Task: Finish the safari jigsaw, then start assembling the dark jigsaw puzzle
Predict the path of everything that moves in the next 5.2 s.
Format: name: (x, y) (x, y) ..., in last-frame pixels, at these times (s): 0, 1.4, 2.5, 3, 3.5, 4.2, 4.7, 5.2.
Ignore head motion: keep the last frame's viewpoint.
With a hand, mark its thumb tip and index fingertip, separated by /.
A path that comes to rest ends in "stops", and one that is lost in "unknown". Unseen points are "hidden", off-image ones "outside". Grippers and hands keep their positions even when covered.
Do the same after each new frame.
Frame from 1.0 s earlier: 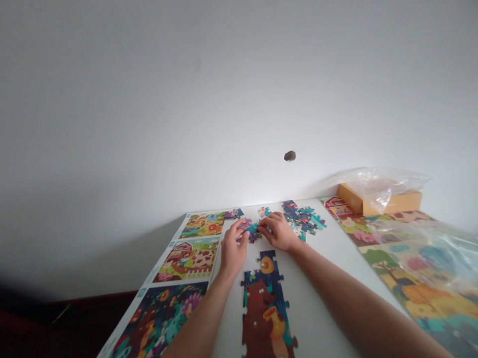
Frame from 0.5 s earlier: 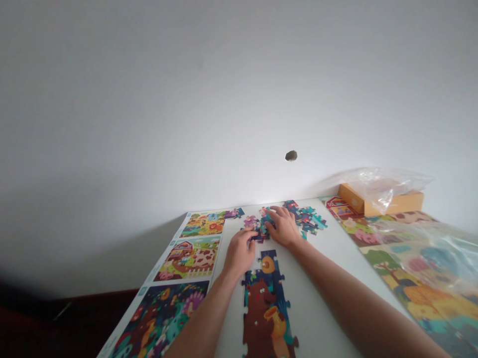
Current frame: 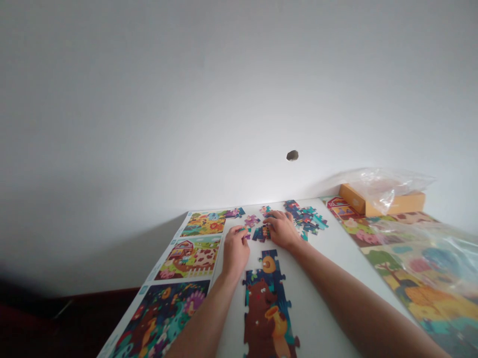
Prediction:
left hand: (242, 239)/(249, 231) (240, 240)/(239, 217) (255, 242)/(258, 230) (249, 237)/(256, 231) (248, 238)/(257, 235) (257, 240)/(262, 239) (259, 242)/(262, 238) (257, 240)/(259, 231)
right hand: (269, 226)/(263, 224) (253, 227)/(244, 217) (280, 229)/(278, 220) (281, 229)/(274, 219) (285, 223)/(287, 218) (273, 237)/(270, 230) (273, 234)/(272, 233) (275, 239)/(265, 233)

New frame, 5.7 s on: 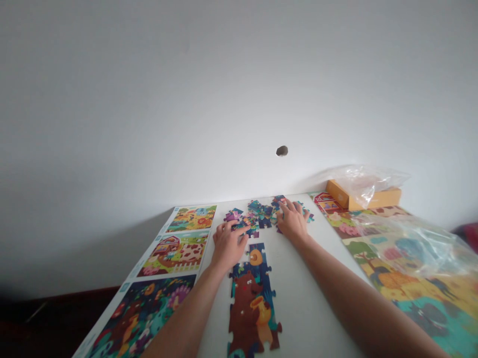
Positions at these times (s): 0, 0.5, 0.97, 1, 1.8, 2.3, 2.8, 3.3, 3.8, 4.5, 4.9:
navy jigsaw piece with colorful marks: hidden hidden (275, 204) (275, 204) (273, 205) (266, 209) (254, 218) (254, 224) stops
left hand: (244, 235)/(249, 227) (244, 235)/(249, 227) (244, 235)/(249, 227) (244, 234)/(249, 227) (244, 234)/(249, 225) (248, 235)/(249, 215) (250, 232)/(248, 215) (246, 229)/(247, 228) (248, 233)/(250, 221) (250, 233)/(248, 227) (249, 232)/(249, 231)
right hand: (281, 214)/(279, 204) (281, 211)/(278, 215) (281, 210)/(278, 207) (281, 210)/(278, 207) (277, 208)/(277, 210) (273, 211)/(274, 203) (261, 223)/(260, 212) (264, 220)/(262, 213) stops

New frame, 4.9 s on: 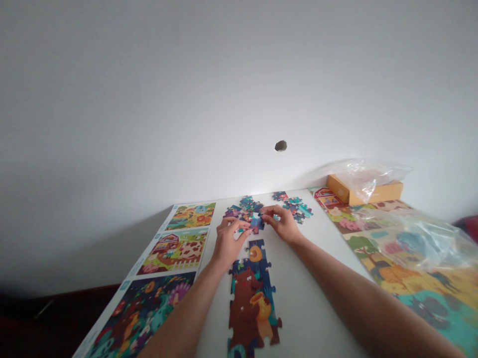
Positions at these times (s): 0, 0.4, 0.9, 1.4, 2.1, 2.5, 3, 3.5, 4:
left hand: (249, 229)/(249, 228) (249, 230)/(249, 229) (250, 231)/(251, 231) (253, 234)/(254, 235) (256, 236)/(258, 239) (253, 233)/(257, 235) stops
right hand: (263, 216)/(262, 212) (263, 216)/(262, 214) (262, 217)/(262, 215) (266, 213)/(264, 212) (265, 216)/(264, 211) (274, 216)/(277, 209) (263, 221)/(268, 211) (281, 208)/(279, 201) (289, 206)/(288, 201)

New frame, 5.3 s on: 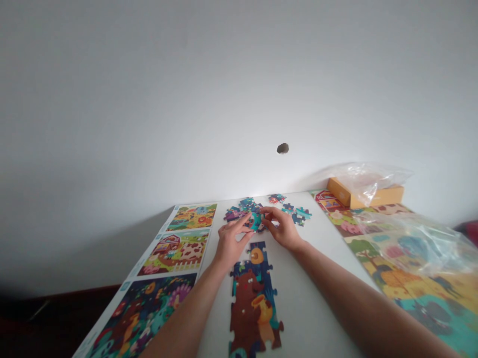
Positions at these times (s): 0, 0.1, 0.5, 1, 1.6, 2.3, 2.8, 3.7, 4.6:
turquoise jigsaw piece: (257, 220) (257, 220) (253, 219) (244, 217) (242, 218) (242, 218) (242, 218) hidden hidden
left hand: (251, 232)/(252, 214) (251, 232)/(252, 213) (245, 228)/(249, 219) (245, 231)/(249, 223) (249, 236)/(254, 227) (249, 236)/(253, 227) (250, 236)/(254, 227) (247, 235)/(248, 235) (249, 236)/(254, 228)
right hand: (265, 220)/(261, 212) (265, 220)/(260, 214) (268, 217)/(270, 205) (274, 218)/(274, 208) (275, 211)/(277, 204) (280, 219)/(279, 210) (293, 213)/(283, 212) (266, 229)/(262, 220) (263, 229)/(260, 216)

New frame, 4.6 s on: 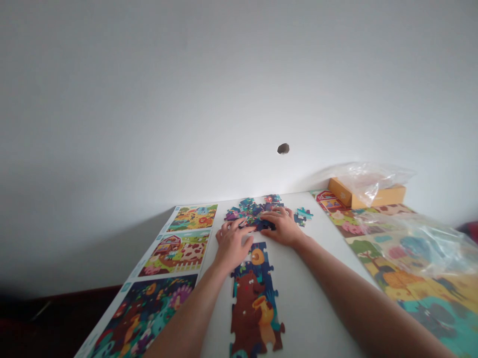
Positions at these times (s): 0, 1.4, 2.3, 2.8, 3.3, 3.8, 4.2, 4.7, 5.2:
dark blue jigsaw piece: hidden (260, 216) (245, 230) (245, 231) (247, 234) (251, 232) (279, 213) hidden hidden
left hand: (249, 236)/(255, 229) (247, 227)/(249, 216) (239, 226)/(239, 224) (238, 228)/(239, 226) (240, 230)/(241, 229) (244, 227)/(245, 229) (246, 234)/(249, 226) (244, 234)/(249, 227) (242, 234)/(243, 224)
right hand: (264, 229)/(261, 217) (266, 217)/(267, 217) (260, 250)/(254, 231) (262, 248)/(258, 241) (262, 249)/(257, 242) (255, 239)/(257, 236) (283, 211)/(285, 214) (261, 235)/(257, 219) (266, 226)/(259, 218)

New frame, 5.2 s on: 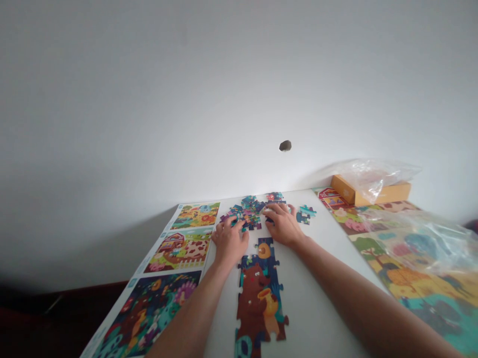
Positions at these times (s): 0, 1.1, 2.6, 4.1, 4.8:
left hand: (245, 232)/(246, 222) (243, 230)/(243, 225) (251, 231)/(254, 230) (251, 232)/(255, 225) (255, 239)/(261, 228)
right hand: (268, 223)/(262, 216) (268, 228)/(261, 214) (269, 219)/(267, 208) (280, 217)/(276, 207) (272, 220)/(265, 212)

